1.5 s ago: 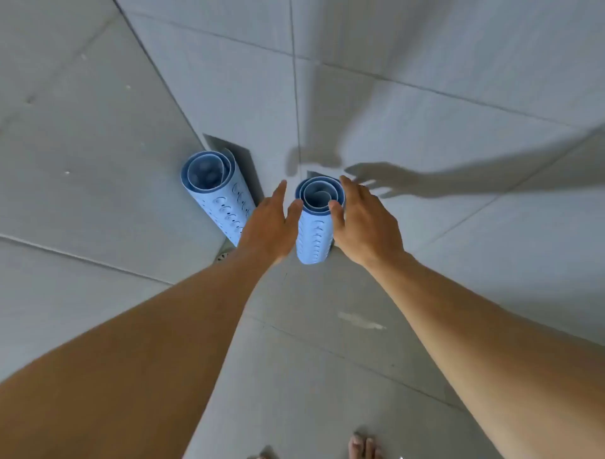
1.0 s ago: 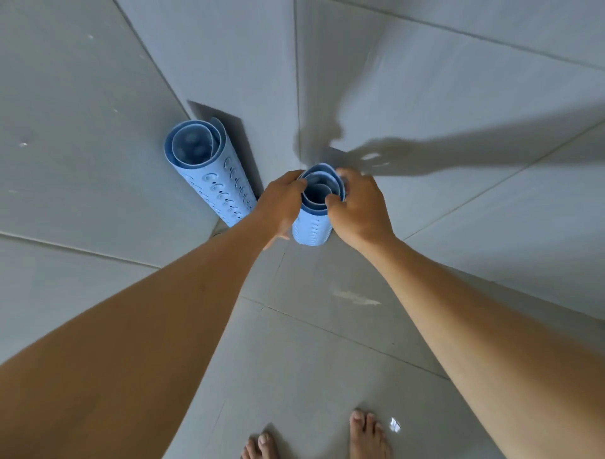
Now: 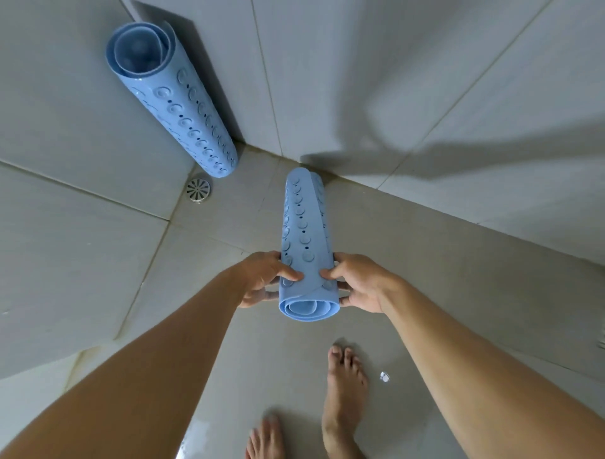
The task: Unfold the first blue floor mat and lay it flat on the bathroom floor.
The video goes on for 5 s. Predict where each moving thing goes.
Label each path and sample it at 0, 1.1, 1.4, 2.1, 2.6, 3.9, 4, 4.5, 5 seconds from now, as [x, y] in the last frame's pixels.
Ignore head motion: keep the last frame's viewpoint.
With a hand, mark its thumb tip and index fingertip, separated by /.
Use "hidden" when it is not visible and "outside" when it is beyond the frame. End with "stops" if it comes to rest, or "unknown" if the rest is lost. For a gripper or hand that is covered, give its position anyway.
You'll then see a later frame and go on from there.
blue rubber bath mat: [307, 243] [384, 325] [381, 327] [365, 319] [361, 314] [381, 324] [378, 322] [388, 323] [396, 327]
left hand: [301, 284]/[304, 266] [364, 375]/[366, 339] [362, 336]/[368, 301] [340, 321]/[340, 291] [351, 316]/[344, 291] [378, 329]/[372, 300] [376, 327]/[382, 304] [392, 339]/[401, 313] [426, 353]/[424, 327]
right hand: [323, 278]/[312, 263] [386, 372]/[394, 336] [396, 351]/[393, 311] [376, 333]/[394, 308] [366, 332]/[396, 307] [408, 346]/[438, 322] [417, 346]/[437, 320] [426, 356]/[464, 328] [435, 364]/[475, 338]

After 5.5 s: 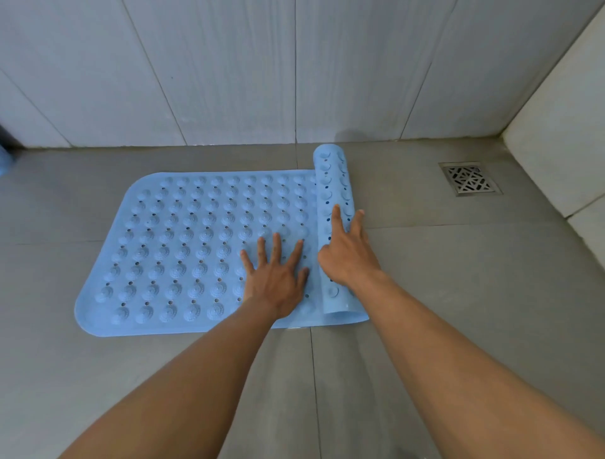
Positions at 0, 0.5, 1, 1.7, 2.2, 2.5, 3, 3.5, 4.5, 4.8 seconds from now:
blue rubber bath mat: [229, 246] [240, 248] [258, 250] [271, 241] stops
left hand: [306, 266]/[297, 237] [325, 262]/[309, 236] [362, 272]/[345, 237] [360, 276]/[342, 239] [300, 246]/[290, 222] [215, 210]/[206, 191] [190, 199]/[185, 179] [188, 196]/[177, 175] [188, 194]/[176, 176] [222, 187]/[211, 169]
right hand: [328, 248]/[337, 203] [359, 265]/[377, 214] [388, 256]/[403, 226] [382, 267]/[405, 239] [367, 243]/[396, 217] [265, 215]/[286, 188] [210, 203]/[226, 180] [207, 201]/[210, 177] [213, 189]/[218, 169] [279, 174]/[291, 159]

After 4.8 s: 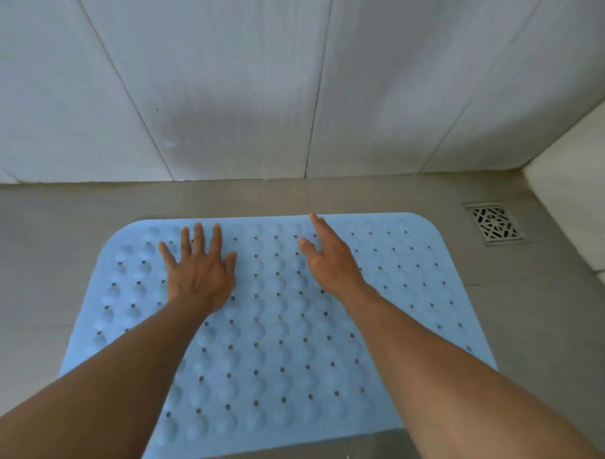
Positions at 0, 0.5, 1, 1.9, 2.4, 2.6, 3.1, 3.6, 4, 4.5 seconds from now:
left hand: [230, 250]/[214, 223] [377, 264]/[360, 234] [380, 263]/[360, 232] [372, 254]/[353, 225] [372, 253]/[353, 223] [371, 251]/[353, 223] [342, 272]/[329, 239] [177, 358]/[163, 314] [169, 365]/[149, 321] [166, 365]/[149, 322]
right hand: [302, 237]/[313, 213] [397, 266]/[404, 236] [401, 262]/[402, 236] [386, 256]/[396, 227] [387, 254]/[396, 226] [388, 254]/[396, 225] [378, 279]/[390, 246] [222, 376]/[240, 325] [206, 380]/[235, 324] [208, 376]/[233, 324]

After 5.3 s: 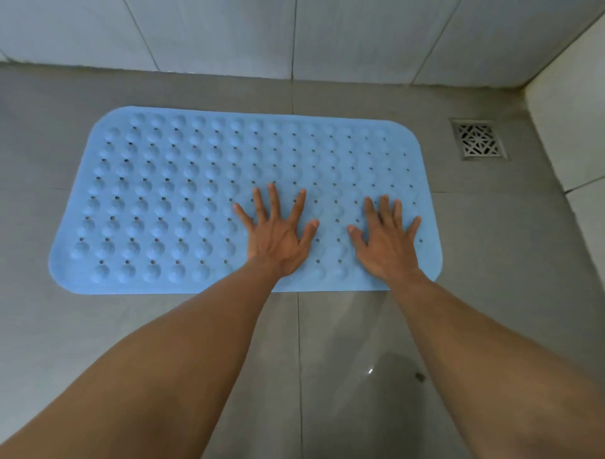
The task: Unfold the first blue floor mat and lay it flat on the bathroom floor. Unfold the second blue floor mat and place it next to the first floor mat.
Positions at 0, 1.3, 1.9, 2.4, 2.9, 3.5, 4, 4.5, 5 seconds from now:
left hand: [314, 219]/[298, 188] [329, 222]/[309, 188] [201, 180]/[193, 135] outside outside outside outside outside outside
right hand: [353, 226]/[371, 198] [352, 224]/[365, 193] [277, 186]/[278, 149] outside outside outside outside outside outside

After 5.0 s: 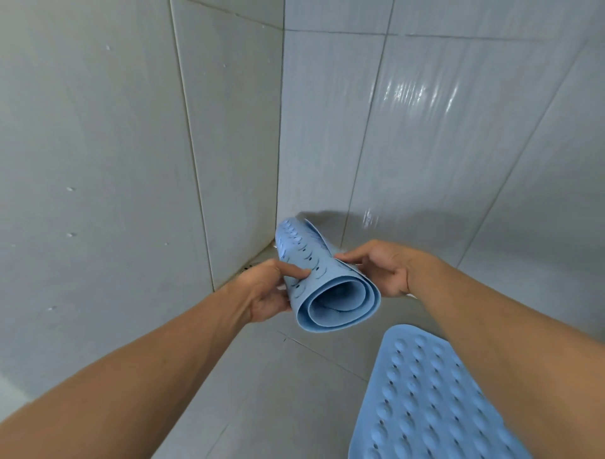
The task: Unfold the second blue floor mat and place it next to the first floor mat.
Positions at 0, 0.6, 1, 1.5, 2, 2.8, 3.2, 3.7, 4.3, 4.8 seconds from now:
blue rubber bath mat: [317, 270] [390, 258] [456, 336] outside outside outside outside outside outside outside
left hand: [309, 281]/[310, 272] [397, 256]/[388, 259] [552, 394]/[505, 367] outside unknown
right hand: [331, 270]/[330, 271] [432, 280]/[408, 261] [580, 352]/[528, 355] outside unknown

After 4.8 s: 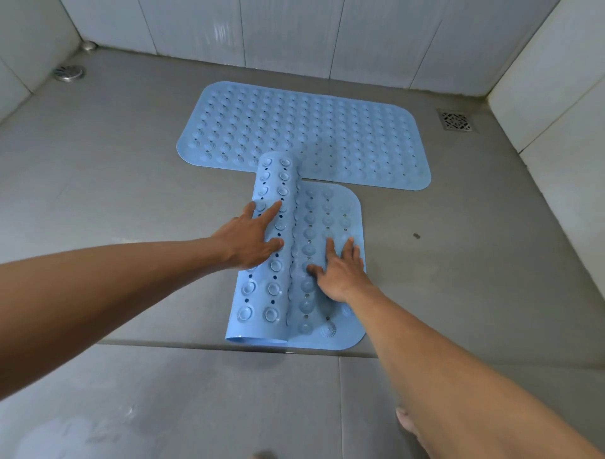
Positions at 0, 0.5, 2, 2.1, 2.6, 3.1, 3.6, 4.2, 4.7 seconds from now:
blue rubber bath mat: [293, 254] [295, 256] [312, 254] [312, 254] [320, 253] [325, 252] [313, 253] [326, 253] [318, 255]
left hand: [281, 238]/[278, 200] [284, 245]/[274, 201] [272, 236]/[273, 199] [273, 236]/[272, 203] [259, 236]/[252, 199] [251, 231]/[244, 193] [236, 238]/[225, 208] [230, 233]/[220, 204] [184, 227]/[181, 209]
right hand: [309, 263]/[332, 236] [307, 258]/[325, 235] [328, 253]/[345, 229] [313, 250]/[330, 228] [339, 257]/[355, 232] [316, 252]/[336, 229] [323, 249]/[339, 225] [322, 252]/[339, 228] [306, 247]/[325, 225]

